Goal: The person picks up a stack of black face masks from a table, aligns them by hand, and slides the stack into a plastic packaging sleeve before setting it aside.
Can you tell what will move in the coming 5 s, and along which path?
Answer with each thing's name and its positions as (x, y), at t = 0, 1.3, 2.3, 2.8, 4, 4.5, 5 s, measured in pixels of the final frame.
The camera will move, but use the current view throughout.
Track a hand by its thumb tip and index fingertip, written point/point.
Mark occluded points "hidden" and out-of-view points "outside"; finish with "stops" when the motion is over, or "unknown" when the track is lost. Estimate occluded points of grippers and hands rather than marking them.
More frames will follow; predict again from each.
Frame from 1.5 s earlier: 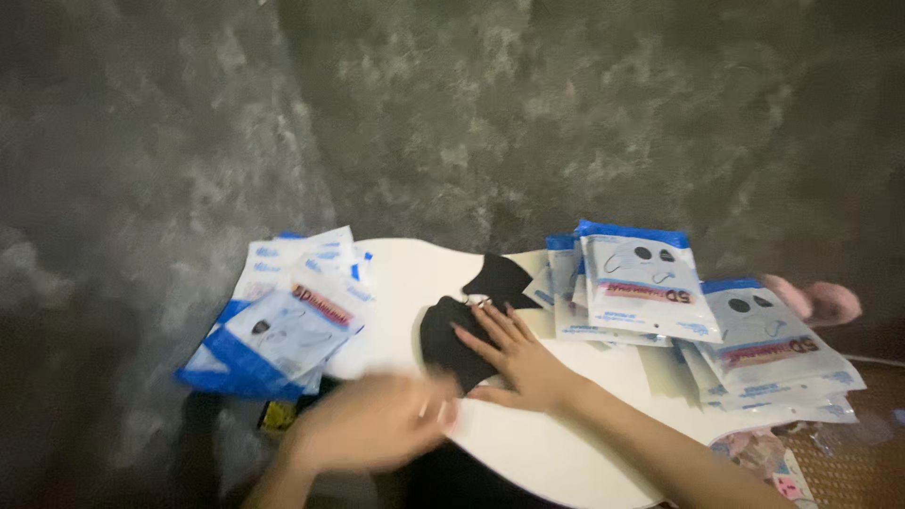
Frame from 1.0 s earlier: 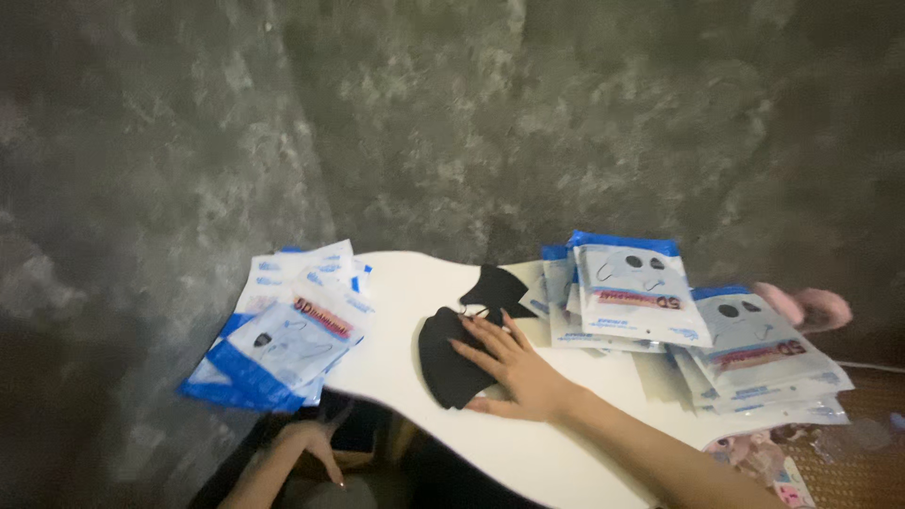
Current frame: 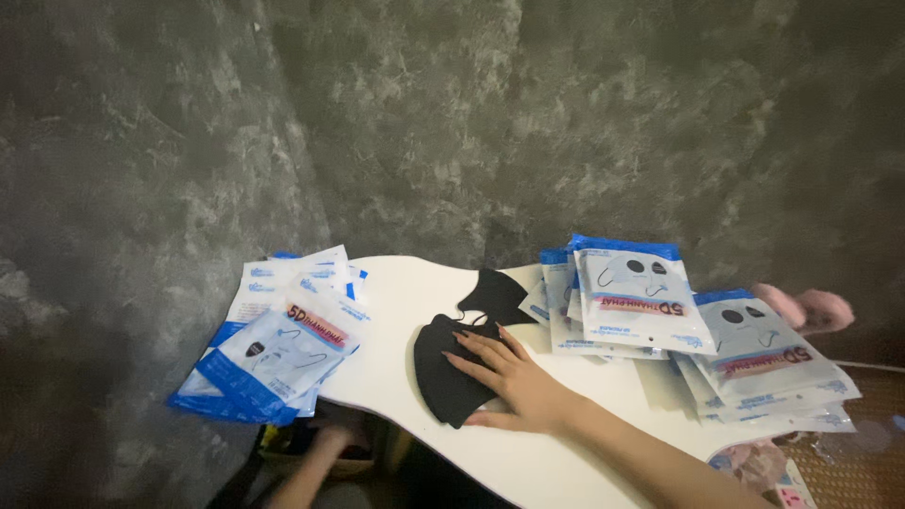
large pile of black face masks: hidden (316, 446) (461, 297) (446, 324) (454, 328) stops
small stack of black face masks: hidden hidden hidden hidden (418, 230) (429, 245) (420, 241)
left hand: (332, 415)/(331, 357) (278, 454)/(327, 422) (409, 319)/(476, 284) (388, 371)/(447, 313) (402, 214)/(409, 227) (428, 222)/(416, 213) (411, 221)/(390, 211)
right hand: (466, 422)/(447, 359) (461, 422)/(444, 358) (473, 423)/(450, 375) (488, 282)/(486, 274) (443, 260)/(446, 244) (461, 251)/(465, 241) (476, 220)/(463, 225)

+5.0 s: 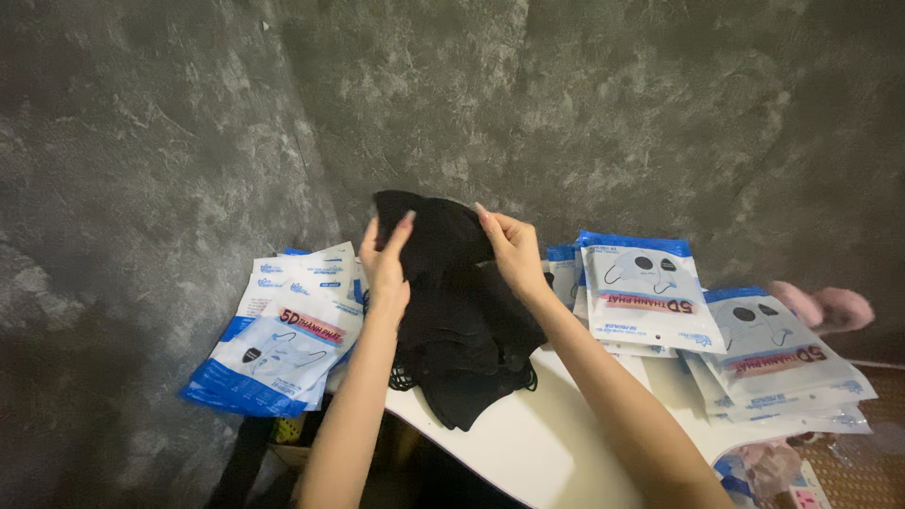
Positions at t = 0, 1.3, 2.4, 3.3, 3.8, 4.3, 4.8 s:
small stack of black face masks: (428, 236) (383, 208) (384, 209) (439, 227) (446, 230) (430, 226) (399, 211)
left hand: (419, 216)/(399, 206) (368, 213)/(370, 210) (372, 220)/(366, 213) (423, 237)/(438, 227) (430, 226)/(427, 209) (410, 230)/(390, 234) (373, 214)/(376, 214)
right hand: (485, 214)/(472, 220) (458, 281)/(498, 289) (519, 241)/(537, 219) (488, 228)/(462, 220) (477, 222)/(476, 185) (485, 210)/(490, 174) (453, 286)/(486, 261)

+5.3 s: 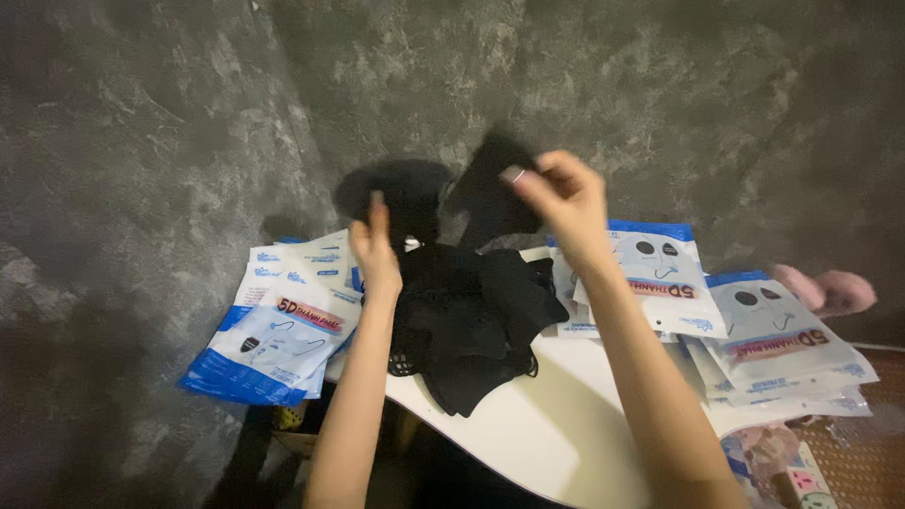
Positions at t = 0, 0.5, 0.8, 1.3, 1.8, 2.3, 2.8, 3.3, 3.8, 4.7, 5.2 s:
small stack of black face masks: (394, 197) (437, 222) (391, 196) (362, 195) (442, 221) (450, 230) (450, 232) (455, 225) (418, 208) (472, 202) (500, 198)
left hand: (384, 198)/(389, 213) (426, 220)/(420, 226) (368, 198)/(367, 191) (337, 210)/(337, 204) (432, 220)/(426, 197) (444, 232)/(444, 211) (439, 232)/(442, 219) (444, 223)/(441, 202) (398, 202)/(385, 193) (464, 193)/(450, 171) (525, 214)/(470, 117)
right hand: (512, 181)/(531, 171) (478, 204)/(492, 178) (435, 269)/(472, 259) (479, 210)/(490, 200) (470, 214)/(474, 205) (479, 200)/(474, 183) (512, 178)/(511, 185) (465, 221)/(481, 203) (509, 317)/(528, 289) (497, 182)/(538, 138) (517, 170)/(495, 180)

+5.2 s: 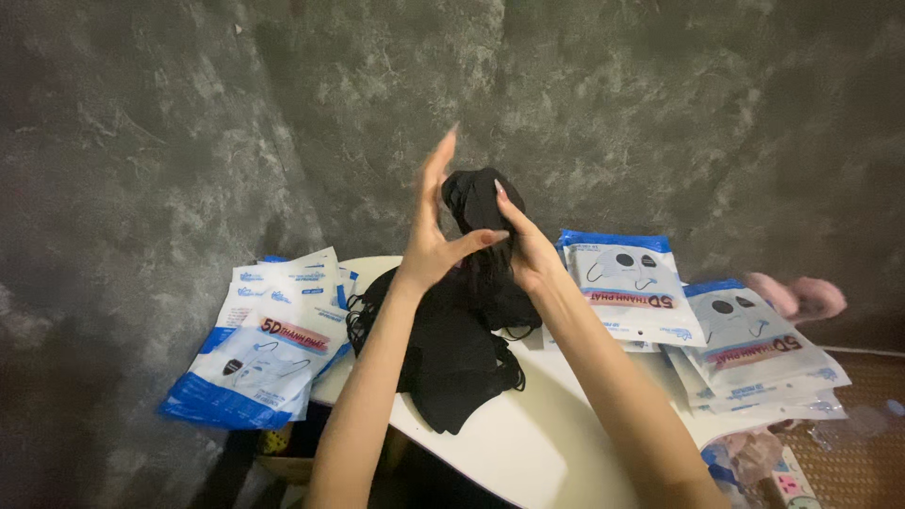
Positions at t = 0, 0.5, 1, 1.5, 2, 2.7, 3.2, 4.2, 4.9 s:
small stack of black face masks: (482, 212) (467, 228) (465, 231) (470, 236) (464, 241) (478, 217) (470, 246) (461, 209) (495, 207)
left hand: (504, 228)/(450, 136) (486, 210)/(477, 172) (469, 202)/(461, 204) (487, 236)/(472, 193) (503, 234)/(488, 204) (472, 208)/(467, 196) (452, 223)/(465, 220) (453, 218)/(436, 200) (347, 373)/(285, 299)
right hand: (497, 186)/(477, 195) (473, 202)/(461, 209) (489, 186)/(462, 199) (485, 193)/(457, 205) (475, 197)/(438, 216) (483, 191)/(503, 194) (451, 244)/(460, 215) (466, 222)/(460, 208) (488, 199)/(488, 190)

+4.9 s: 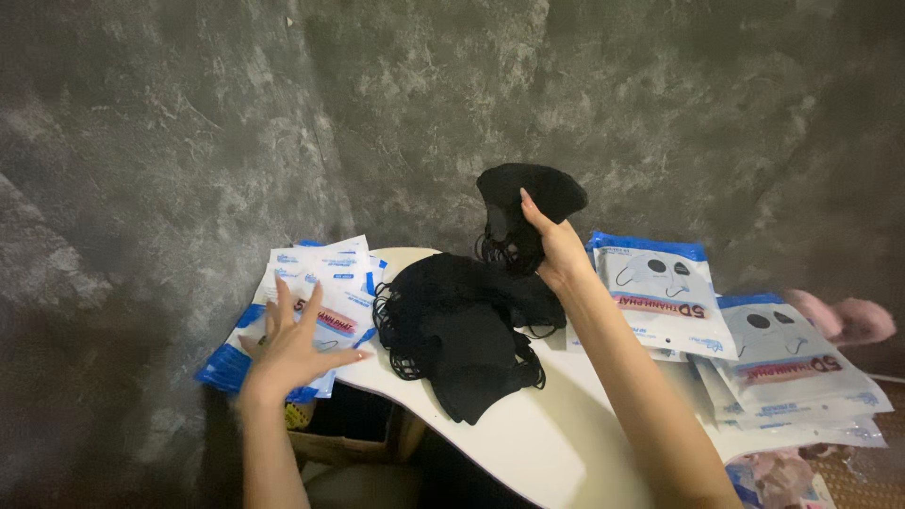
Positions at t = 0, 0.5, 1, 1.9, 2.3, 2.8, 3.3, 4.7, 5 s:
small stack of black face masks: (526, 206) (518, 210) (512, 219) (546, 206) (526, 206) (522, 201) (533, 198) (491, 224) (467, 266)
blue and white plastic packaging sleeve: (290, 346) (283, 346) (235, 296) (495, 180) (485, 191) (496, 189) (495, 187) (473, 182) (461, 169)
left hand: (371, 360)/(317, 284) (329, 347)/(300, 305) (221, 316)/(229, 310) (534, 210)/(489, 164) (488, 209)/(473, 177) (452, 202)/(454, 193) (471, 211)/(475, 203) (450, 203)/(449, 213) (428, 197)/(414, 193)
right hand: (519, 198)/(520, 189) (514, 208)/(508, 192) (508, 209)/(501, 203) (519, 199)/(517, 193) (512, 198)/(518, 187) (519, 194)/(536, 181) (533, 202)/(542, 189) (493, 229)/(491, 208) (461, 270)/(453, 244)

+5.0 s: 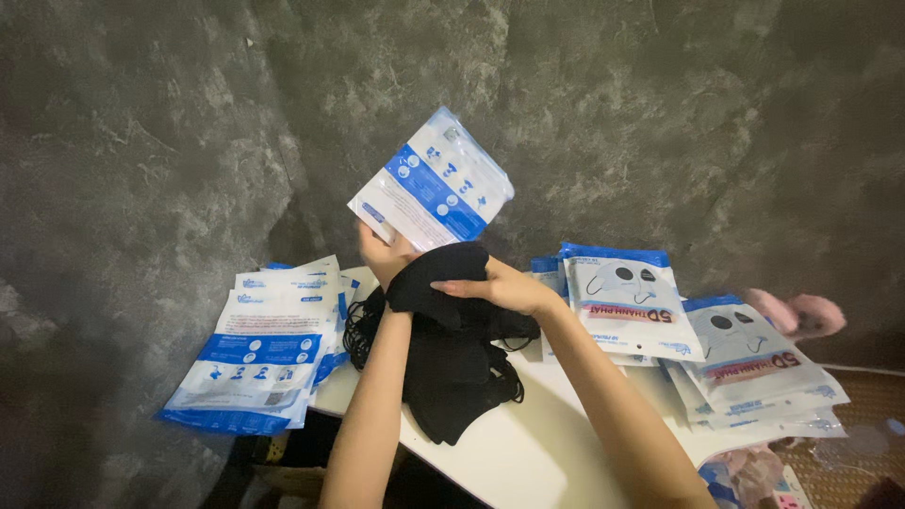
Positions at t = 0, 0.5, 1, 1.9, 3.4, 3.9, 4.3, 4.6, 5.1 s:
small stack of black face masks: (441, 281) (445, 278) (481, 231) (459, 247) (460, 236) (434, 200) (448, 194) hidden hidden
blue and white plastic packaging sleeve: (431, 187) (411, 180) (401, 213) (407, 209) (412, 197) (373, 185) (417, 183) (438, 190) (372, 188)
left hand: (400, 214)/(386, 210) (424, 224)/(399, 199) (434, 230)/(433, 222) (430, 222)/(431, 221) (415, 219)/(421, 209) (402, 213)/(405, 200) (457, 237)/(462, 217) (470, 249)/(474, 223) (422, 216)/(437, 200)
right hand: (436, 286)/(427, 260) (442, 283)/(424, 263) (483, 233)/(470, 216) (487, 247)/(449, 225) (473, 241)/(443, 225) (451, 241)/(451, 241) (457, 244)/(463, 238) (463, 244)/(465, 239) (487, 211)/(479, 210)

